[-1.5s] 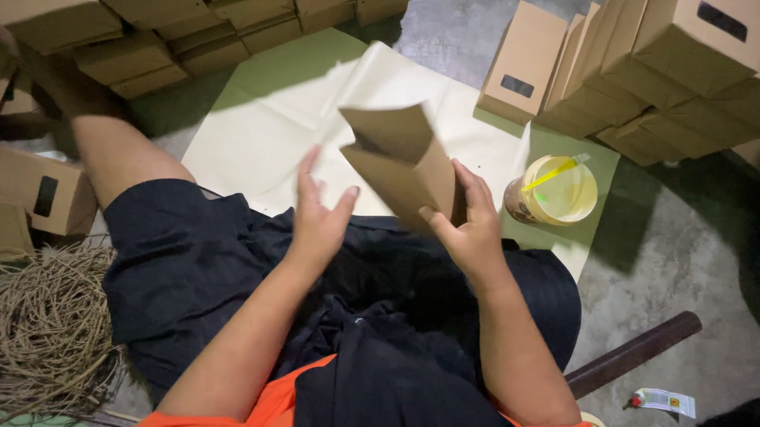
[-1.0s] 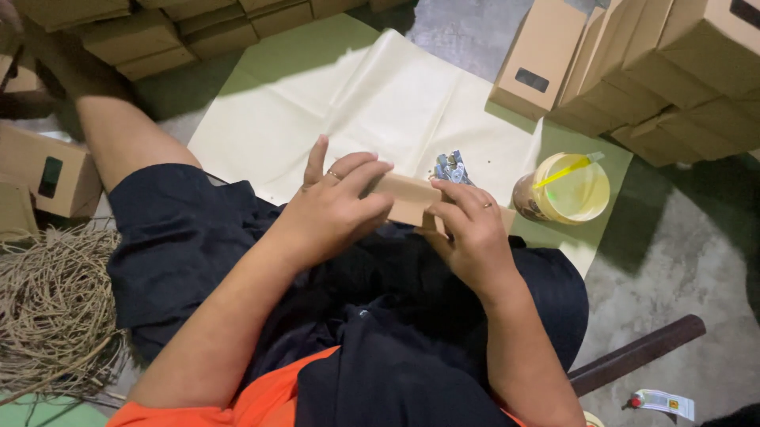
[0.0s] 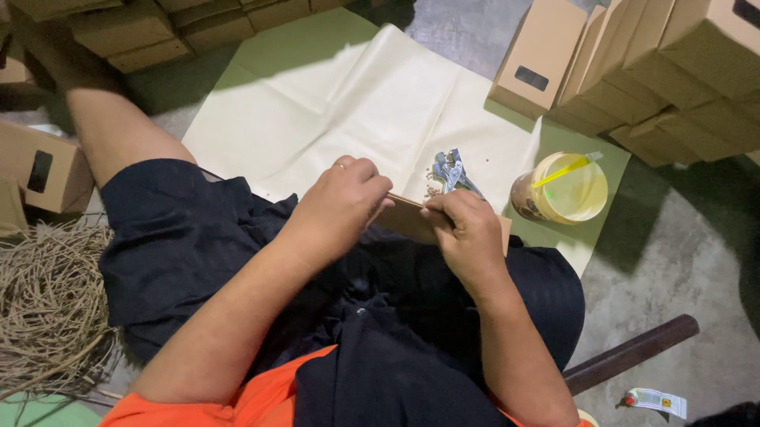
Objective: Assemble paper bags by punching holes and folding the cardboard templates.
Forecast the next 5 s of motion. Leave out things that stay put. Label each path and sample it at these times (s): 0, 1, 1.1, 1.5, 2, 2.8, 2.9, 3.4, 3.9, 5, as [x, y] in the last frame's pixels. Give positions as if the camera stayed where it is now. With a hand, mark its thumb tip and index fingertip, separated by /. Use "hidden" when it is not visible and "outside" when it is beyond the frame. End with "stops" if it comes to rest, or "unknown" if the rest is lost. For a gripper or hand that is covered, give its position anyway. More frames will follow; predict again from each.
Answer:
brown paper bag with window: [410, 218] [399, 190] [400, 171] [388, 200] [387, 238] [374, 282] [373, 287] [371, 295] [368, 270] [344, 162]
left hand: [389, 199]/[385, 193] [382, 158]/[367, 129] [352, 150]/[276, 84] [357, 173]/[353, 160] [367, 214]/[361, 211] [350, 229]/[364, 226] [349, 223]/[369, 217] [343, 237]/[365, 220] [350, 227]/[350, 174] [368, 212]/[384, 204]
right hand: [420, 212]/[423, 209] [427, 169]/[427, 167] [452, 144]/[444, 147] [432, 184]/[429, 158] [431, 203]/[424, 185] [405, 223]/[391, 207] [403, 222]/[388, 204] [396, 238]/[380, 219] [405, 210]/[396, 175] [418, 193]/[436, 162]

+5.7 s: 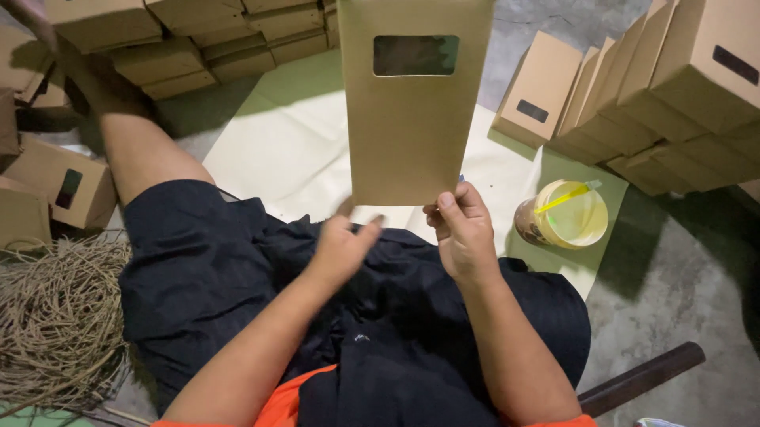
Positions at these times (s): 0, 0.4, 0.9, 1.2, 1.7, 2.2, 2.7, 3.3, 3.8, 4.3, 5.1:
brown paper bag with window: [412, 101] [356, 120] [309, 112] [311, 105] [373, 72] [393, 91] [392, 93] [403, 83] [429, 89] [447, 94] [383, 83]
metal hole punch: [449, 190] [449, 190] [463, 189] [474, 193] [453, 203] [449, 210] [455, 208] [453, 204] [458, 207] [458, 207] [467, 191]
left hand: [389, 214]/[371, 190] [403, 191]/[395, 180] [361, 181]/[344, 170] [364, 177]/[348, 165] [425, 152]/[409, 138] [444, 163]/[428, 143] [440, 173]/[429, 157] [453, 171]/[440, 148] [473, 175]/[456, 165] [475, 166]/[461, 163] [422, 141]/[405, 130]
right hand: [445, 194]/[444, 200] [406, 202]/[405, 209] [440, 221]/[473, 203] [469, 206]/[472, 202] [436, 251]/[431, 220] [433, 245]/[433, 211] [432, 240]/[440, 207] [436, 234]/[440, 221] [427, 219]/[435, 203] [430, 229]/[437, 206] [463, 211]/[490, 188]

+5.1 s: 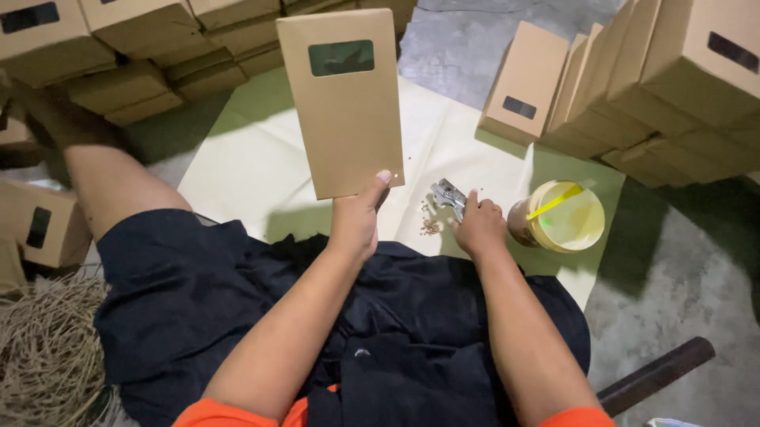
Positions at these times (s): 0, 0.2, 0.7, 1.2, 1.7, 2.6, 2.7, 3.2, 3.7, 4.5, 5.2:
brown paper bag with window: [344, 104] [348, 114] [394, 125] [400, 119] [402, 122] [340, 124] [334, 122] [345, 116] [367, 116] [375, 113] [384, 117]
metal hole punch: [451, 198] [448, 201] [485, 221] [485, 221] [471, 214] [449, 202] [430, 201] [383, 231] [382, 227] [374, 231] [369, 232]
left hand: [390, 161]/[374, 149] [389, 174]/[372, 161] [394, 191]/[378, 180] [388, 190]/[383, 187] [395, 197]/[386, 181] [347, 190]/[341, 176] [344, 187]/[338, 174] [353, 185]/[347, 171] [367, 188]/[362, 173] [372, 187]/[366, 173] [379, 187]/[375, 175]
right hand: [448, 220]/[474, 193] [443, 210]/[470, 190] [425, 195]/[421, 195] [433, 192]/[436, 187] [423, 197]/[426, 194] [454, 212]/[457, 211] [422, 227]/[431, 211] [398, 262]/[389, 240] [395, 258]/[389, 235] [398, 259]/[389, 238] [381, 247]/[387, 231]

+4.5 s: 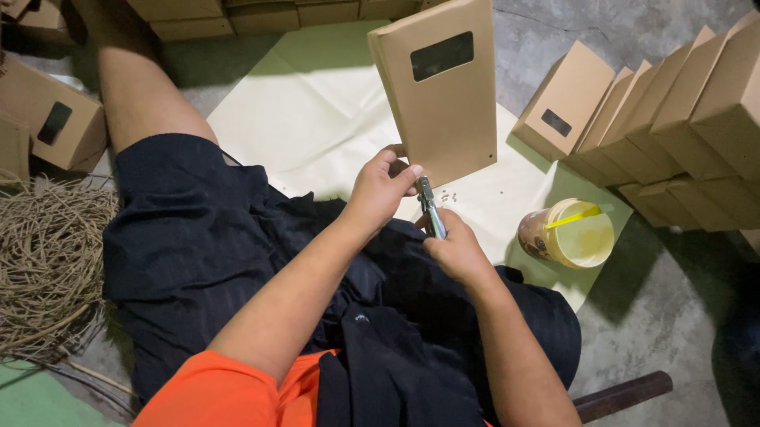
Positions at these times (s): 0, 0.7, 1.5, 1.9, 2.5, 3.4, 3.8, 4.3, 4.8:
brown paper bag with window: [442, 93] [448, 99] [503, 93] [515, 97] [481, 65] [440, 141] [449, 221] [465, 203] [473, 198]
metal hole punch: [430, 208] [427, 206] [454, 198] [466, 200] [477, 191] [492, 229] stops
left hand: [419, 166]/[414, 152] [424, 168]/[421, 156] [457, 160]/[457, 146] [469, 158]/[468, 146] [453, 131]/[449, 117] [392, 188]/[391, 170] [401, 240]/[407, 232] [287, 198]/[280, 191] [283, 206]/[278, 203]
right hand: [424, 245]/[416, 222] [405, 230]/[412, 215] [440, 228]/[439, 206] [451, 235]/[448, 210] [476, 230]/[488, 188] [510, 186]/[522, 177] [508, 197]/[514, 188] [531, 191]/[535, 196] [538, 192]/[540, 195]

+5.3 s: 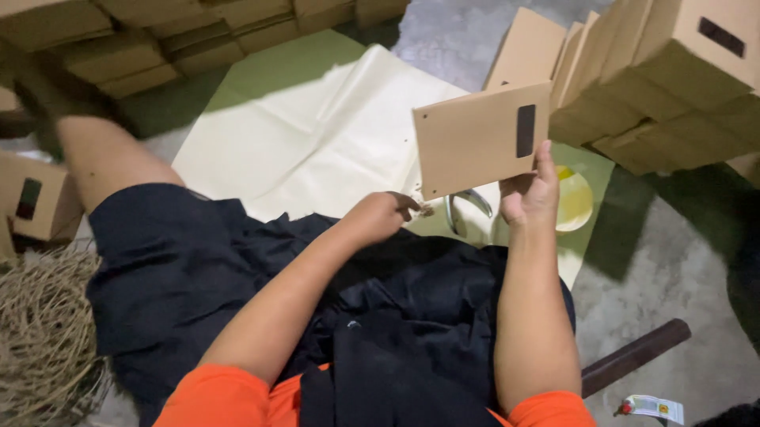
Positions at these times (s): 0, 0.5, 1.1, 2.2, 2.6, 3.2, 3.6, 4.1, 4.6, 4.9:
brown paper bag with window: [481, 140] [437, 87] outside outside stops
brown paper bag with window: [526, 50] [526, 50] [526, 50] [526, 50] [542, 51] [493, 85] [429, 156] [435, 175] [428, 160] [421, 161]
left hand: [400, 214]/[418, 205] [376, 140]/[369, 123] [375, 201]/[368, 176] [377, 200]/[371, 174] [380, 203]/[373, 177] [380, 183]/[366, 157] [385, 141]/[384, 121] [419, 180]/[392, 121] [389, 168]/[373, 136] [392, 170]/[372, 147]
right hand: [548, 141]/[532, 139] [476, 147]/[482, 140] [479, 26]/[482, 32] [466, 65]/[497, 56] [499, 86]/[532, 72] [534, 120]/[511, 96] [495, 215]/[463, 165] [485, 187]/[494, 176] [483, 152]/[488, 140] [471, 165]/[474, 149]

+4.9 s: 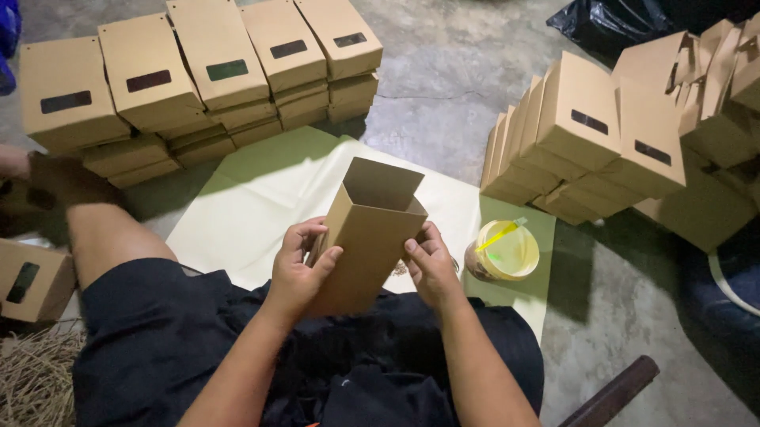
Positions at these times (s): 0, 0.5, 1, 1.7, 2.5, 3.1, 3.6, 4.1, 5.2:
brown paper bag with window: [362, 241] [353, 244] [329, 253] [329, 255] [335, 257] [337, 260] [348, 260] [341, 254] [361, 232]
left hand: [337, 250]/[320, 232] [358, 260]/[356, 246] [364, 269]/[356, 259] [359, 267]/[353, 263] [365, 270]/[366, 256] [362, 269]/[362, 261] [354, 275]/[350, 247] [353, 263]/[346, 250] [331, 242]/[325, 233]
right hand: [406, 241]/[408, 228] [387, 264]/[403, 239] [380, 276]/[392, 260] [381, 267]/[388, 261] [385, 262]/[390, 248] [386, 255]/[390, 255] [389, 251]/[387, 254] [385, 251]/[384, 250] [440, 234]/[465, 201]

